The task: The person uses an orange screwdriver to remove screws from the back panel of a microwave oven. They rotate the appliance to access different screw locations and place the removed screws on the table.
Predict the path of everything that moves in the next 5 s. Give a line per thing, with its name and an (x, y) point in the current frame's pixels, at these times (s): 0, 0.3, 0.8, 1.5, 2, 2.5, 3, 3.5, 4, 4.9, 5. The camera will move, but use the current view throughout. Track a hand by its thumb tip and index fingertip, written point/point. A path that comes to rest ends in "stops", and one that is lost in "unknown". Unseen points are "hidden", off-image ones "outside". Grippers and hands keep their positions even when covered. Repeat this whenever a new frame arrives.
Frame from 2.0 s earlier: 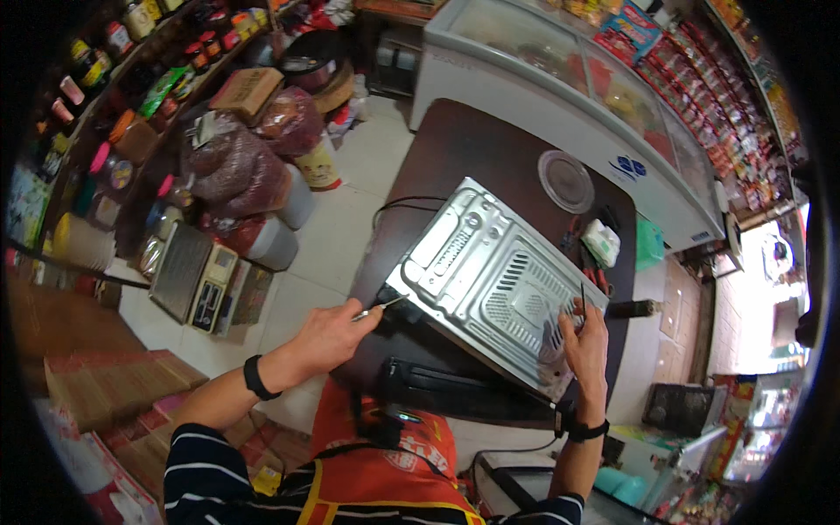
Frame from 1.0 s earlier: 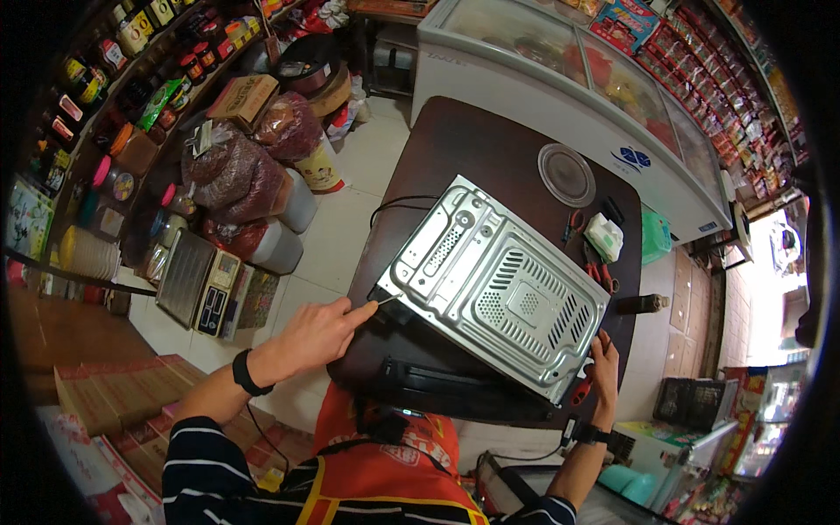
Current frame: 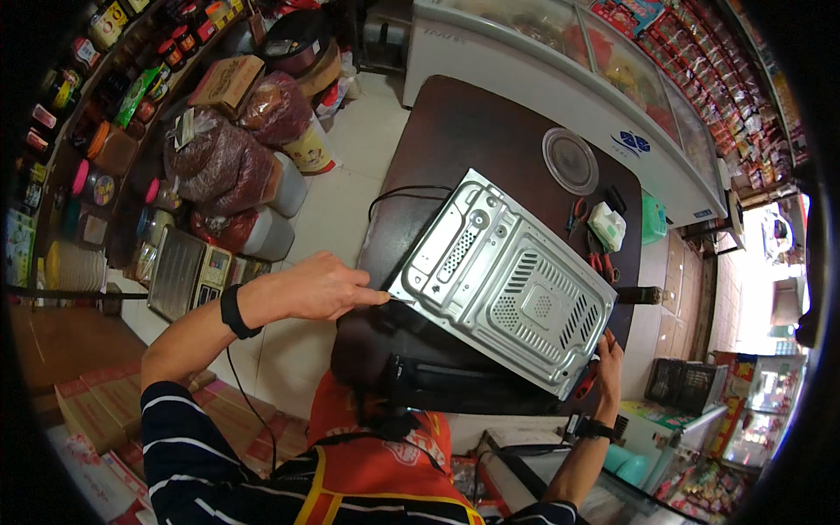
microwave oven: (499, 291) (501, 292) (500, 297) (507, 303) (493, 289) (497, 285) (504, 300) (504, 299) (501, 297) (513, 306) (519, 312)
thin silver metal tool: (399, 299) (397, 300) (398, 300) (403, 310) (446, 344) (521, 392) (540, 400) (540, 396) (536, 400) (540, 397) (537, 391)
left hand: (352, 303)/(381, 299) (363, 308)/(392, 303) (355, 302)/(387, 302) (359, 326)/(390, 311) (406, 366)/(432, 348) (477, 416)/(506, 397) (508, 426)/(531, 406) (515, 425)/(531, 404) (530, 417)/(533, 398) (526, 421)/(530, 404) (522, 420)/(526, 403)
right hand: (602, 337)/(598, 323) (604, 336)/(599, 326) (605, 338)/(603, 330) (611, 338)/(606, 332) (601, 332)/(597, 322) (580, 344)/(586, 323) (562, 367)/(577, 322) (562, 366)/(575, 319) (561, 365)/(576, 319) (559, 379)/(589, 329) (554, 389)/(588, 339)

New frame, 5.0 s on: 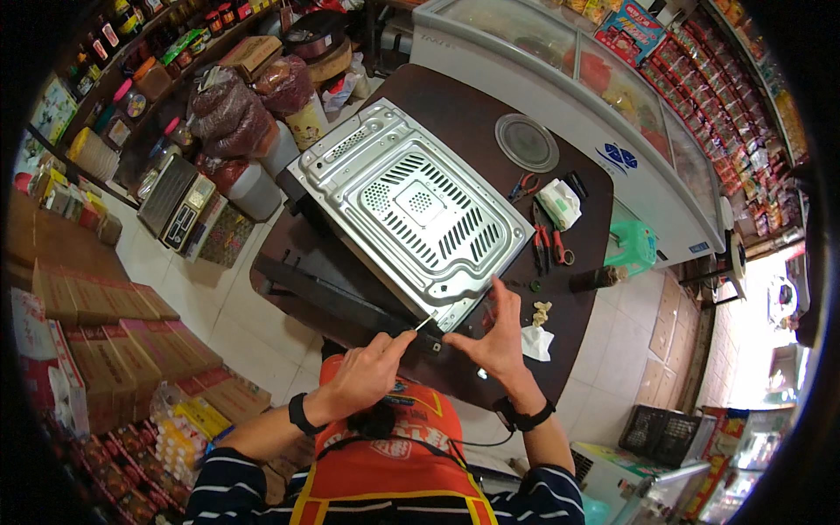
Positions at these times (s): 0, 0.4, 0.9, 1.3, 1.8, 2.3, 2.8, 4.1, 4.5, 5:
microwave oven: (407, 220) (404, 219) (401, 220) (398, 217) (402, 216) (409, 220) (412, 221) (422, 221) stops
orange screwdriver: (506, 341) (516, 334) (506, 321) (510, 318) hidden hidden hidden (520, 288) (513, 282) (513, 283)
thin silver metal tool: (423, 324) (425, 321) (374, 287) (360, 274) (394, 294) (437, 332) (441, 338) (437, 334) (430, 332) (419, 326)
left hand: (399, 356)/(407, 336) (391, 353)/(409, 330) (358, 318)/(366, 297) (342, 305)/(351, 285) (371, 325)/(381, 305) (409, 357)/(423, 340) (435, 350)/(442, 329) (426, 346)/(434, 329) (420, 344)/(429, 327) (411, 339)/(419, 321)
right hand: (450, 334)/(494, 276) (446, 332)/(462, 291) (447, 328)/(452, 319) (453, 326)/(456, 325) (460, 328)/(483, 297) (457, 332)/(502, 275) (454, 332)/(498, 278) (467, 324)/(475, 309) stops

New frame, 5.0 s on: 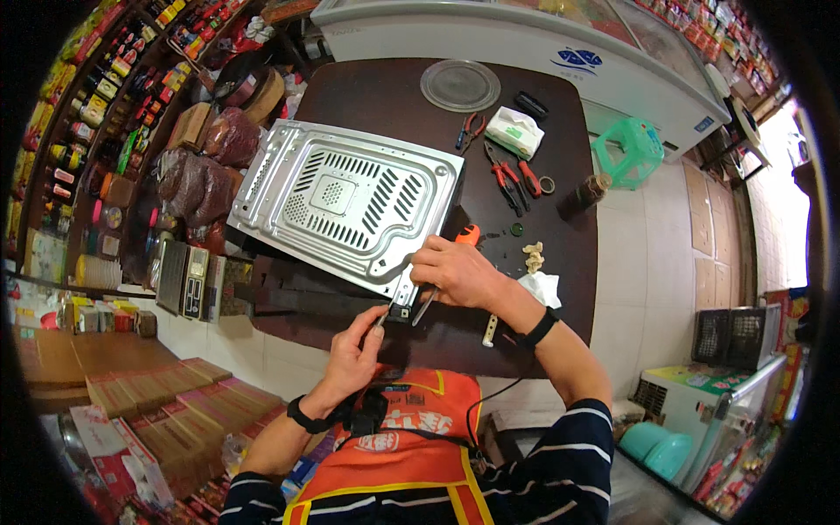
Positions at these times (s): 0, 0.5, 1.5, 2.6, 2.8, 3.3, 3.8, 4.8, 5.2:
microwave oven: (343, 215) (342, 214) (343, 209) (340, 211) (328, 210) (310, 210) (310, 207) stops
orange screwdriver: (466, 239) (474, 242) (475, 303) (487, 273) (489, 266) (493, 241) (492, 250) (486, 258) (482, 258)
thin silver metal tool: (385, 316) (395, 311) (390, 320) (398, 322) (402, 319) (347, 309) (292, 256) (284, 258) (290, 251)
left hand: (380, 331)/(384, 311) (386, 332)/(391, 309) (387, 333)/(392, 312) (394, 333)/(402, 312) (398, 332)/(409, 310) (352, 328)/(355, 323) (303, 259)/(319, 259) (300, 262)/(312, 266) (312, 256)/(312, 266)
right hand: (428, 296)/(423, 280) (430, 298)/(427, 282) (469, 254)/(461, 253) (433, 283)/(452, 224) (423, 317)/(424, 264) (428, 299)/(423, 287) (432, 302)/(426, 296) (432, 310)/(426, 306) (427, 308)/(423, 304)

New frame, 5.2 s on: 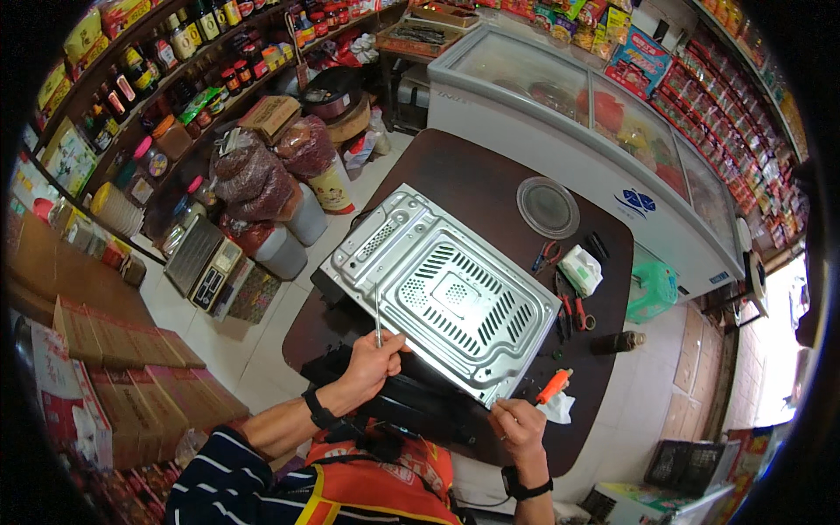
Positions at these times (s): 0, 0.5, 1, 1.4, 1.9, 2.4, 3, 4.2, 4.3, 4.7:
microwave oven: (436, 297) (433, 297) (441, 298) (462, 302) stops
orange screwdriver: (553, 386) (553, 387) (550, 395) (541, 408) (534, 410) (527, 411) (527, 414) hidden hidden hidden
thin silver metal tool: (378, 322) (380, 318) (377, 324) (490, 413) (474, 431) (471, 432) (488, 441) (477, 448) (474, 451) (472, 459)
left hand: (400, 335)/(396, 344) (402, 336)/(397, 344) (392, 340)/(403, 350) (475, 410)/(495, 403) (468, 413)/(478, 405) (463, 409)/(478, 403) (471, 414)/(483, 413) (466, 428)/(467, 420) (461, 430)/(463, 422) (453, 434)/(458, 428)
right hand: (494, 411)/(496, 409) (498, 412)/(498, 409) (493, 407)/(499, 399) (478, 402)/(514, 386) (473, 406)/(512, 373) (470, 408)/(508, 374) (474, 407)/(510, 376) (535, 327)/(542, 306) (531, 332)/(537, 311) (529, 335)/(537, 318)

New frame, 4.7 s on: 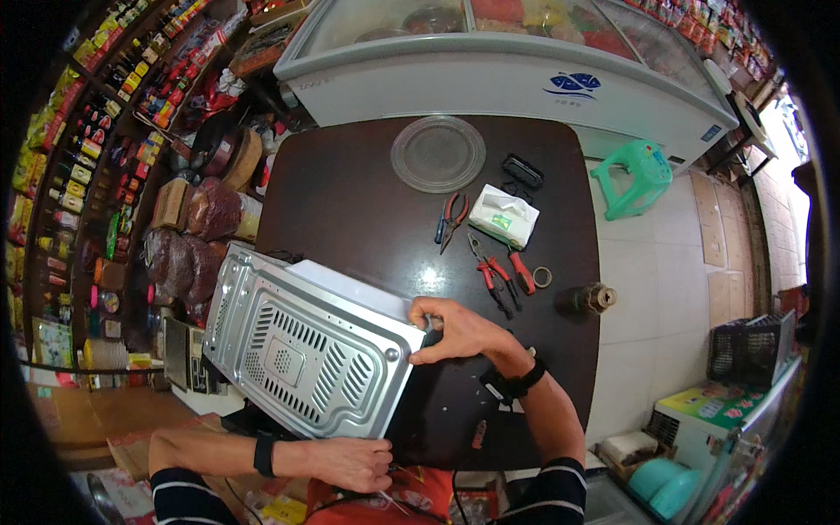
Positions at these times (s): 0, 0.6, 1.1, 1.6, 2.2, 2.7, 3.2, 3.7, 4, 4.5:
microwave oven: (312, 348) (325, 357) (323, 354) (323, 353) (317, 359) (312, 360) (314, 362) (321, 364) (328, 365) (344, 363)
thin silver metal tool: (392, 503) (379, 498) (380, 497) (385, 498) (401, 505) (399, 501) (394, 502) (383, 500) (373, 396) (385, 330)
left hand: (368, 480)/(367, 476) (360, 481)/(361, 475) (362, 481)/(362, 477) (364, 483)/(364, 479) (368, 479)/(366, 473) (372, 477)/(367, 470) (369, 478)/(369, 473) (364, 479)/(360, 472) (351, 412)/(348, 392) (337, 343)/(373, 323)
right hand: (414, 360)/(425, 329) (419, 360)/(419, 327) (410, 362)/(421, 327) (411, 365)/(419, 330) (412, 384)/(422, 324) (407, 389)/(425, 319) (407, 388)/(423, 318) (402, 386)/(423, 321) (413, 381)/(426, 330) (412, 370)/(416, 330)

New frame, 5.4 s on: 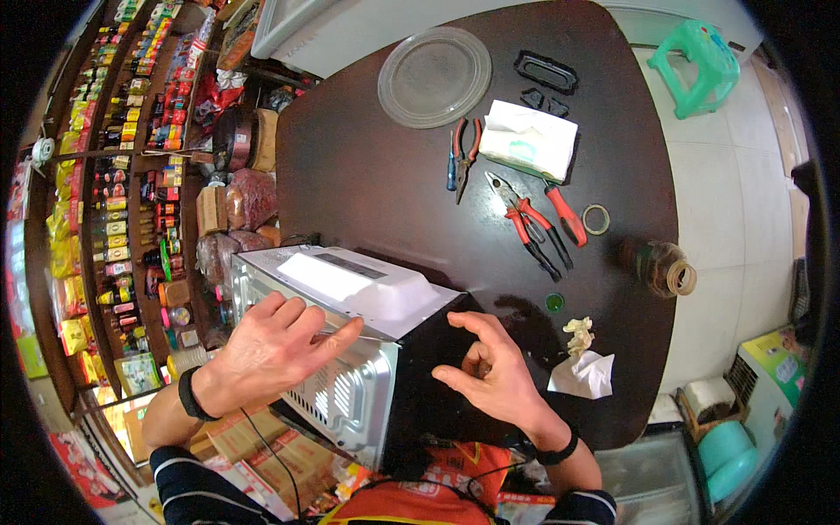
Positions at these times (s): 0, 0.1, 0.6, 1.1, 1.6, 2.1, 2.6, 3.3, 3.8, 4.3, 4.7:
microwave oven: (344, 352) (346, 349) (351, 333) (355, 320) (352, 310) (352, 316) (354, 326) (357, 340) (354, 350) (352, 346) (361, 348)
orange screwdriver: hidden hidden hidden (472, 348) (469, 329) (473, 337) (478, 344) (485, 354) (486, 369) (485, 366) (494, 390)
thin silver metal tool: (374, 336) (374, 337) (367, 339) (365, 343) (365, 352) (374, 334) (399, 317) stops
left hand: (314, 348)/(359, 324) (314, 347)/(358, 324) (334, 349)/(342, 323) (337, 345)/(343, 322) (339, 354)/(346, 326) (345, 331)/(351, 309) (363, 309)/(364, 304) (365, 319)/(360, 309) (376, 315)/(365, 306) (376, 318)/(362, 307) (374, 310)/(363, 300)
right hand: (434, 374)/(449, 320) (438, 376)/(452, 325) (435, 374)/(445, 331) (401, 389)/(407, 342) (402, 391)/(407, 346) (418, 390)/(427, 354) (419, 379)/(430, 344) (415, 379)/(433, 333) (405, 391)/(427, 338) (397, 406)/(429, 342) (403, 414)/(428, 360)

